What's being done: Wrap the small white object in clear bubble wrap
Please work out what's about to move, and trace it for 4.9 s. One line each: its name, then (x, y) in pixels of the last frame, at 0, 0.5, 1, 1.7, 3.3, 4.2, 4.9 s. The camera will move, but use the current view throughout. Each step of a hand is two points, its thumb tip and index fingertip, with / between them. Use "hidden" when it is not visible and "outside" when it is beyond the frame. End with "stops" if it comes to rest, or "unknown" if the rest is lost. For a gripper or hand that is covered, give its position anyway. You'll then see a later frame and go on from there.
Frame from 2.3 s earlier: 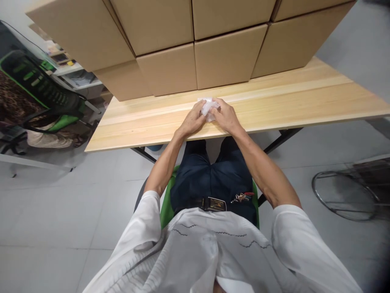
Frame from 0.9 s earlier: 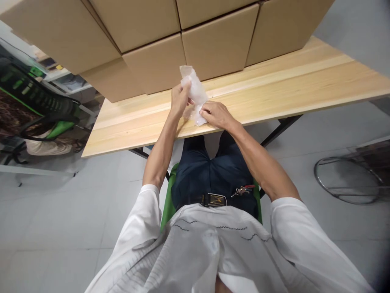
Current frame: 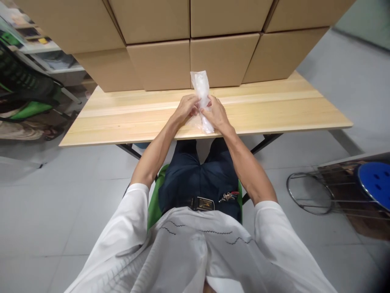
clear bubble wrap sheet: (202, 101) (205, 103) (207, 106) (205, 106) (204, 119) (216, 116) (224, 115)
left hand: (202, 96)/(198, 104) (203, 105)/(200, 103) (202, 101)/(197, 103) (192, 97)/(188, 100) (198, 115)/(197, 105) stops
right hand: (198, 106)/(203, 97) (199, 108)/(203, 98) (205, 106)/(206, 103) (212, 107)/(212, 102) unknown

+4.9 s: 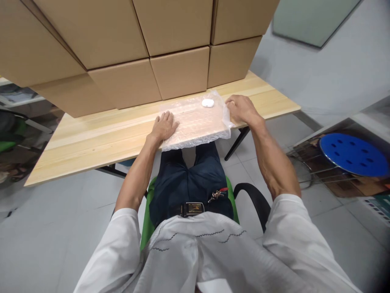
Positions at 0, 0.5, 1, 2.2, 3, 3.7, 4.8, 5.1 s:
small white oval object: (208, 103) (208, 103) (204, 103) (219, 99) (205, 100) (190, 107) (193, 104) (193, 104)
left hand: (176, 122)/(172, 115) (177, 122)/(173, 114) (177, 122)/(174, 114) (173, 119)/(170, 107) (169, 133)/(164, 123) (169, 132)/(166, 123) (178, 136)/(174, 125) (180, 127)/(177, 118)

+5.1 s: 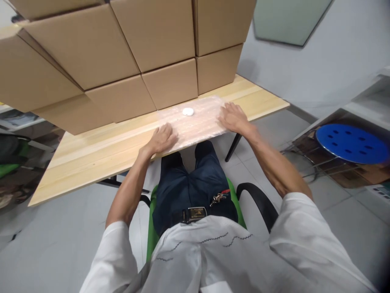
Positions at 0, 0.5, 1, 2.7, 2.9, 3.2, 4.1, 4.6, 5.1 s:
clear bubble wrap sheet: (193, 121) (190, 124) (197, 118) (193, 111) (192, 112) (195, 111) (199, 109) stops
small white oval object: (188, 112) (188, 112) (185, 111) (191, 126) (191, 126) (194, 126) (202, 126) stops
left hand: (177, 134)/(174, 126) (167, 125)/(162, 123) (163, 141)/(167, 136) unknown
right hand: (216, 116)/(220, 108) (206, 111)/(209, 107) (187, 117)/(184, 111) (189, 126)/(187, 123) (205, 119)/(195, 114) (192, 137)/(186, 130) (201, 123)/(202, 118) (205, 120)/(206, 121) (211, 119)/(209, 118)

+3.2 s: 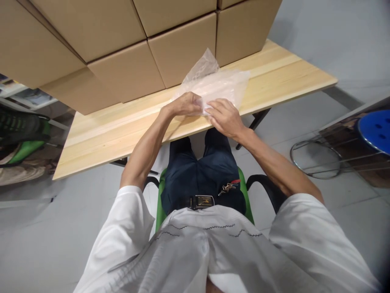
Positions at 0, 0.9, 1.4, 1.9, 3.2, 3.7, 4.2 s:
small white oval object: (206, 107) (215, 107) (216, 108) (216, 108) (213, 109) (213, 107) (217, 105)
left hand: (201, 110)/(198, 112) (215, 114)/(216, 106) (213, 116)/(219, 105) (218, 115)/(221, 108) (213, 116)/(214, 112) (211, 112)/(210, 111) (211, 105)/(209, 106)
right hand: (203, 120)/(197, 112) (214, 104)/(216, 98) (220, 100)/(220, 101) (227, 99)/(224, 98) (220, 115)/(216, 106) (222, 112)/(217, 106) (223, 102)/(221, 100)

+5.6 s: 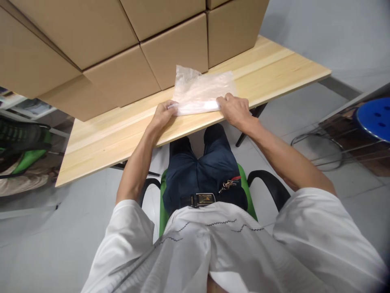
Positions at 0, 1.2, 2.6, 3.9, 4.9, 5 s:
left hand: (178, 109)/(179, 106) (207, 113)/(214, 104) (204, 104)/(198, 108) (208, 104)/(203, 104) (182, 99)/(180, 103) (180, 99)/(178, 103)
right hand: (221, 106)/(216, 104) (225, 103)/(220, 100) (213, 100)/(214, 104) (204, 104)/(202, 101) (198, 90)/(206, 95) (198, 91)/(206, 95)

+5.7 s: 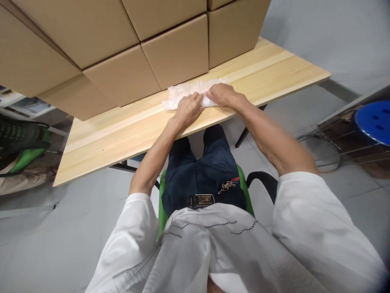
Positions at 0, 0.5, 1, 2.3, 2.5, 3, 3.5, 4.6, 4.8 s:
clear bubble wrap sheet: (197, 94) (204, 94) (203, 98) (204, 100) (203, 100) (203, 99) (204, 100) (194, 109) (192, 112)
left hand: (202, 107)/(204, 99) (200, 108)/(203, 103) (202, 100)/(201, 101) (202, 92)/(199, 99) (200, 102)/(196, 100) (195, 108)/(191, 92) (199, 103)/(193, 102) (190, 84)/(188, 92) (192, 99)/(188, 93)
right hand: (205, 92)/(209, 96) (219, 90)/(219, 90) (206, 99)/(206, 100) (199, 104)/(196, 94) (201, 105)/(196, 95) (202, 105)/(199, 97) (201, 105)/(200, 101) (187, 107)/(186, 98) (183, 106)/(184, 95)

